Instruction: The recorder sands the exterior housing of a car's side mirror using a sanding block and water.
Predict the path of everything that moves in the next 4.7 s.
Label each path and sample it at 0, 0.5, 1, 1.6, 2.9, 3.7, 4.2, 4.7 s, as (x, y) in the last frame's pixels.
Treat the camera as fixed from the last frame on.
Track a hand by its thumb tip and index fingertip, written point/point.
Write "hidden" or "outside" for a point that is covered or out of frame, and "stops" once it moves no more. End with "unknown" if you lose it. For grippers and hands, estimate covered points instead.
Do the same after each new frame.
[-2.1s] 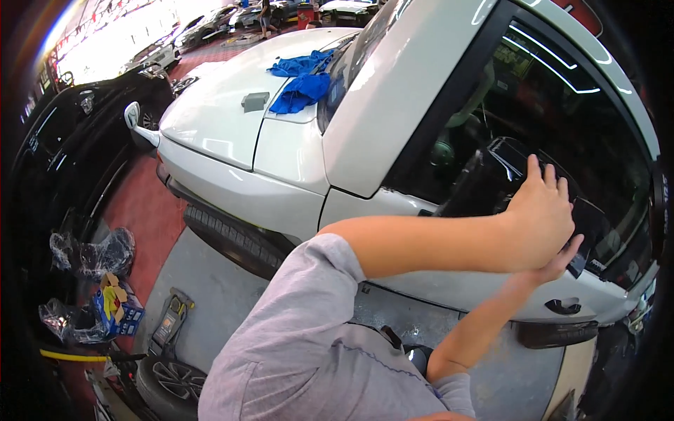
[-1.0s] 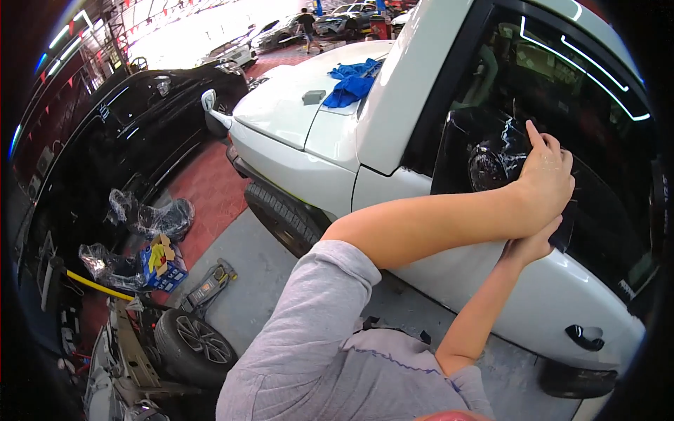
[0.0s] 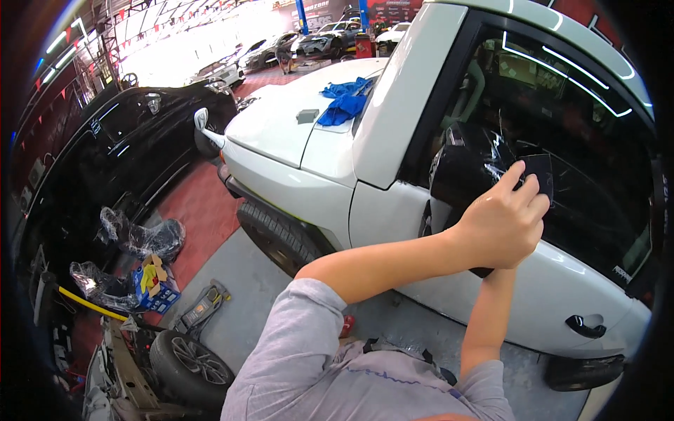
dark gray sandpaper pad with yellow backing: (538, 175) (539, 198) (537, 228) (520, 241) (436, 311) (418, 395) (440, 387) (476, 372)
left hand: (530, 234)/(525, 218) (535, 250)/(532, 230) (443, 242)/(436, 226) (410, 218)/(403, 216) (425, 269)/(413, 270) (317, 340)/(313, 342) (305, 327)/(301, 329) (413, 322)/(412, 323)
right hand: (518, 210)/(527, 206) (520, 198)/(526, 193) (514, 227)/(513, 221) (514, 232)/(507, 217) (438, 357)/(428, 300) (406, 392)/(404, 395) (400, 384)/(397, 382) (474, 372)/(475, 363)

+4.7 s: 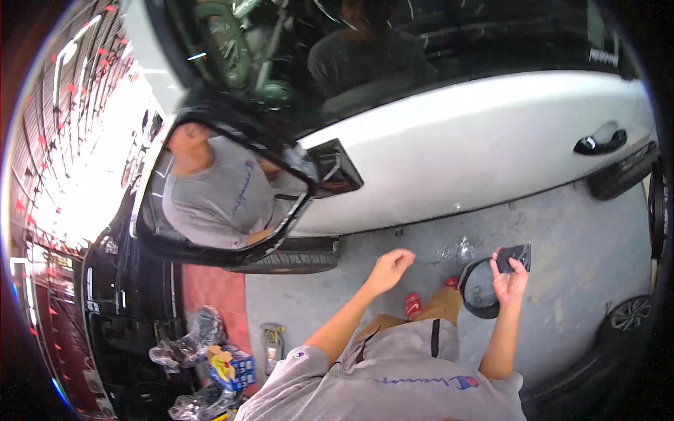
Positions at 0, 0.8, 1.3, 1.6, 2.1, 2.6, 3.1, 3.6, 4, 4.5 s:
dark gray sandpaper pad with yellow backing: (514, 259) (387, 75) (450, 223) (401, 238) (292, 222) (303, 212) (318, 212) (320, 208) (301, 203) (231, 193)
left hand: (411, 257)/(413, 256) (268, 111)/(261, 116) (307, 193)/(298, 172) (160, 106)/(159, 99) (142, 135)/(149, 135) (122, 140)/(132, 137) (124, 145)/(131, 138) (132, 151)/(139, 137) (156, 122)/(161, 137) (155, 117)/(169, 136)
right hand: (512, 261)/(507, 250) (388, 67)/(358, 73) (445, 224)/(444, 234) (400, 247)/(393, 228) (289, 245)/(300, 180) (295, 236)/(297, 161) (300, 247)/(293, 162) (310, 246)/(290, 159) (299, 192)/(275, 151) (240, 185)/(205, 127)

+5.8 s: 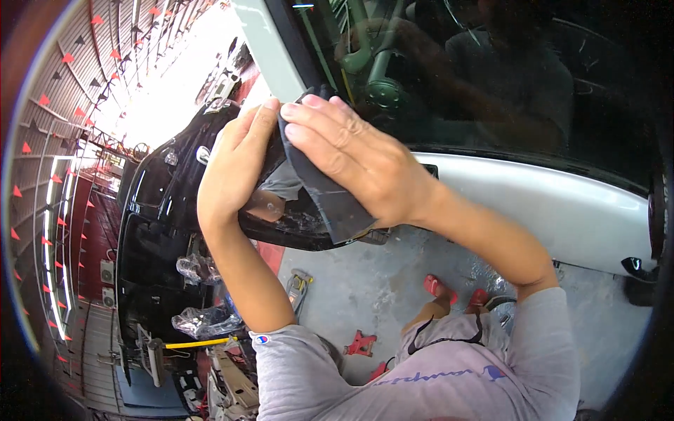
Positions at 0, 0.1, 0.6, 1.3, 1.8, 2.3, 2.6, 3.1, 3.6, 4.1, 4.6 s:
dark gray sandpaper pad with yellow backing: (330, 193) (362, 194) (337, 198) (335, 201) (384, 238) (379, 237) (382, 238) (379, 232) (389, 229) (378, 218) (400, 229)
left hand: (266, 97)/(278, 117) (270, 106)/(280, 124) (277, 112)/(290, 122) (266, 100)/(276, 116) (221, 112)/(231, 109) (196, 112)/(205, 102) (195, 107)/(199, 103) (195, 104)/(200, 100) (197, 118)/(199, 103) (202, 120)/(206, 108) (217, 128)/(227, 109)
right hand: (331, 193)/(305, 121) (360, 184)/(329, 136) (343, 182)/(301, 135) (323, 227)/(328, 137) (363, 277)/(388, 188) (355, 258)/(388, 189) (366, 246)/(396, 194) (367, 234)/(398, 195) (380, 256)/(395, 190) (376, 238)/(379, 171) (393, 242)/(392, 180)

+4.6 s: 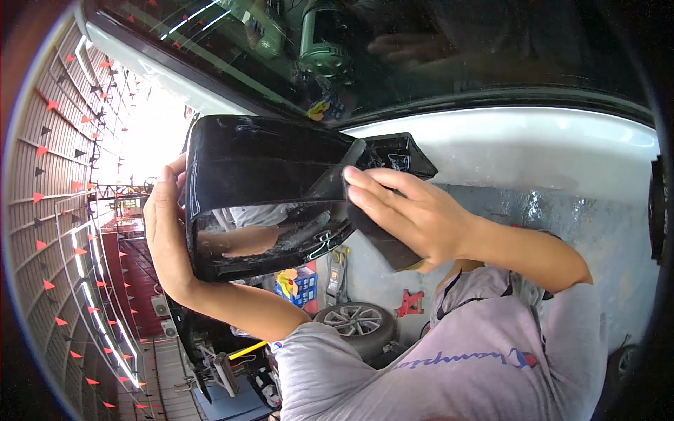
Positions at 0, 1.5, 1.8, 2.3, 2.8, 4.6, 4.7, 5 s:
dark gray sandpaper pad with yellow backing: (381, 234) (273, 195) (310, 177) (321, 183) (374, 175) (274, 194) (277, 216) (306, 214)
left hand: (161, 191)/(167, 161) (164, 165)/(198, 160) (181, 166)/(209, 159) (190, 162)/(218, 157) (194, 150)/(217, 151) (149, 178)/(160, 164) stops
right hand: (380, 244)/(352, 180) (289, 234)/(236, 145) (328, 207)/(282, 140) (301, 197)/(238, 137) (359, 192)/(322, 137) (266, 200)/(298, 144) (275, 213)/(307, 158) (294, 212)/(322, 170)

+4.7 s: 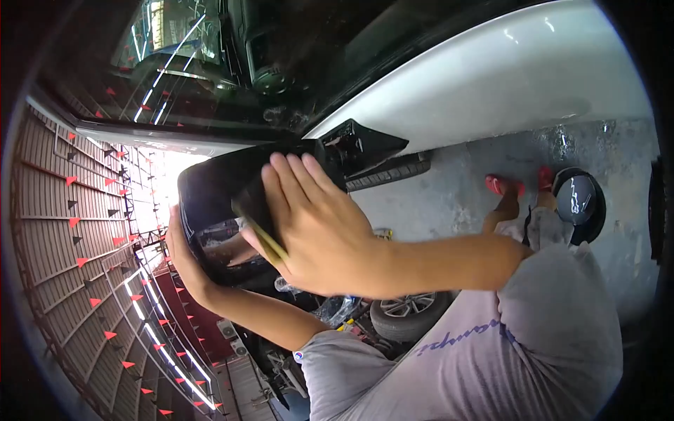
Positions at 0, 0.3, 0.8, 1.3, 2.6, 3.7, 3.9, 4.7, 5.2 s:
dark gray sandpaper pad with yellow backing: (259, 223) (283, 215) (285, 193) (296, 199) (307, 170) (282, 167) (216, 158) (187, 383) (368, 278)
left hand: (171, 218)/(178, 203) (169, 217)/(177, 203) (168, 212)/(178, 199) (171, 214)/(177, 200) (177, 202)/(182, 189) (183, 193)/(210, 178) (173, 206)/(192, 187) (411, 235)/(419, 226) (372, 282)/(371, 229)
right hand: (254, 221)/(272, 170) (270, 217)/(291, 175) (278, 206)/(308, 164) (283, 206)/(298, 160) (288, 192)/(299, 158) (294, 183)/(250, 143) (258, 178)/(193, 155) (196, 412)/(121, 321) (363, 269)/(355, 263)

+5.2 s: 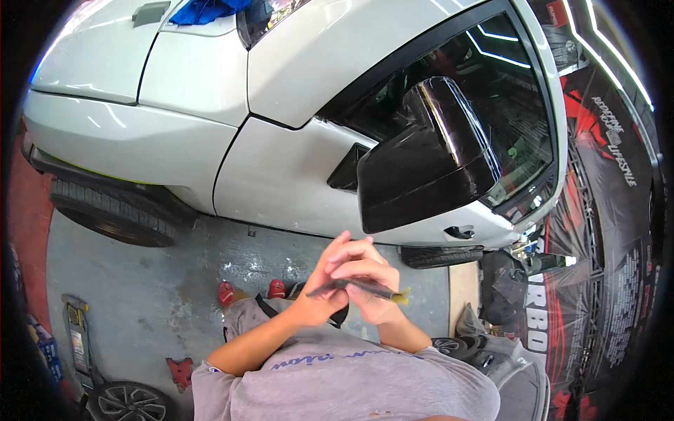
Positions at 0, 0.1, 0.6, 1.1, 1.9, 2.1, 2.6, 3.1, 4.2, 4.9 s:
dark gray sandpaper pad with yellow backing: (360, 287) (356, 272) (305, 259) (303, 219) (398, 228) (394, 247) (432, 236) (410, 244) (391, 209) (386, 220)
left hand: (352, 298)/(350, 237) (319, 276)/(329, 231) (277, 283)/(299, 257) (297, 236)/(297, 204) (401, 257)/(407, 181) (394, 264)/(402, 212) (427, 251)/(437, 195) (423, 269)/(391, 206) (384, 231)/(393, 175) (382, 227)/(396, 178)
right hand: (341, 283)/(338, 273) (344, 270)/(336, 260) (321, 275)/(315, 263) (449, 268)/(452, 244) (521, 170)/(510, 141) (504, 198)/(522, 177) (544, 189)/(529, 147) (539, 188)/(530, 138) (508, 191)/(489, 144) (542, 215)/(522, 165)

